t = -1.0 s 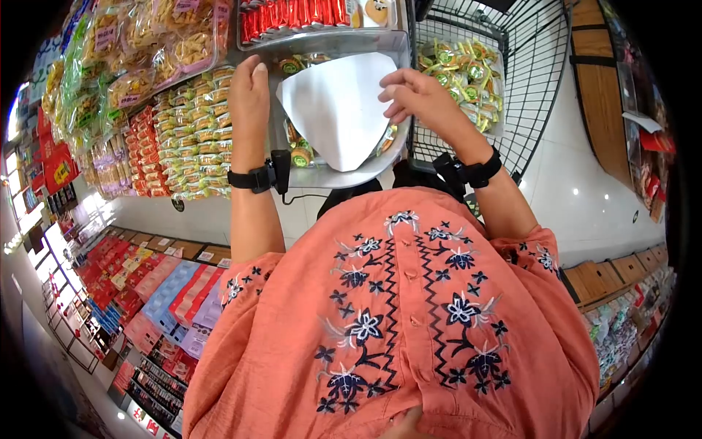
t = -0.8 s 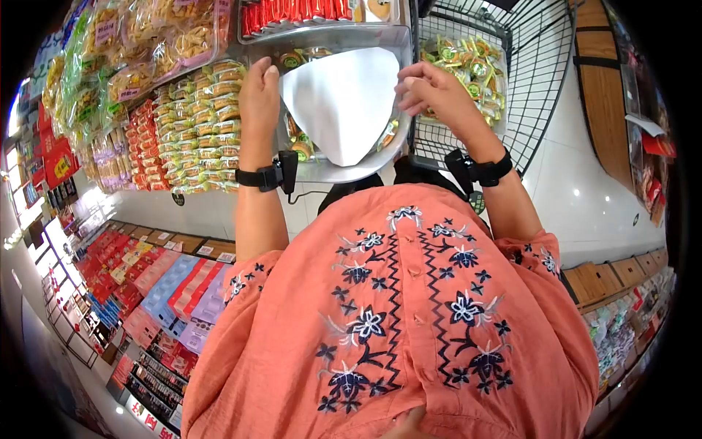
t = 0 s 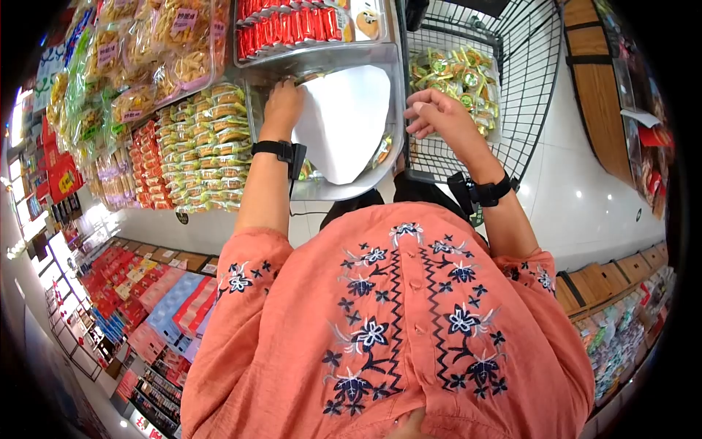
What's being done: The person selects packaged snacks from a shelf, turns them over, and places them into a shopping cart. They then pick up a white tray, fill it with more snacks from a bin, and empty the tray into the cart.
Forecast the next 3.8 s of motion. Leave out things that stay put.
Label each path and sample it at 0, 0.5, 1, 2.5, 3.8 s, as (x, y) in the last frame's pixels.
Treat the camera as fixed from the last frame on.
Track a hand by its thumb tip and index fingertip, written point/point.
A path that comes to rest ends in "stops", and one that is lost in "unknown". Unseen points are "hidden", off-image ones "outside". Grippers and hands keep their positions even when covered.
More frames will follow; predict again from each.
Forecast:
small green and yellow snack packets: (301, 79) (310, 75) (312, 70) (286, 77) (302, 81)
left hand: (299, 87)/(290, 79) (317, 77)/(305, 67) (315, 72)/(314, 66) (277, 83)/(274, 74) (355, 140)/(357, 133)
right hand: (419, 105)/(410, 103) (410, 107)/(402, 106) (409, 112)/(401, 110) (403, 113)/(395, 111) (490, 106)/(487, 102)

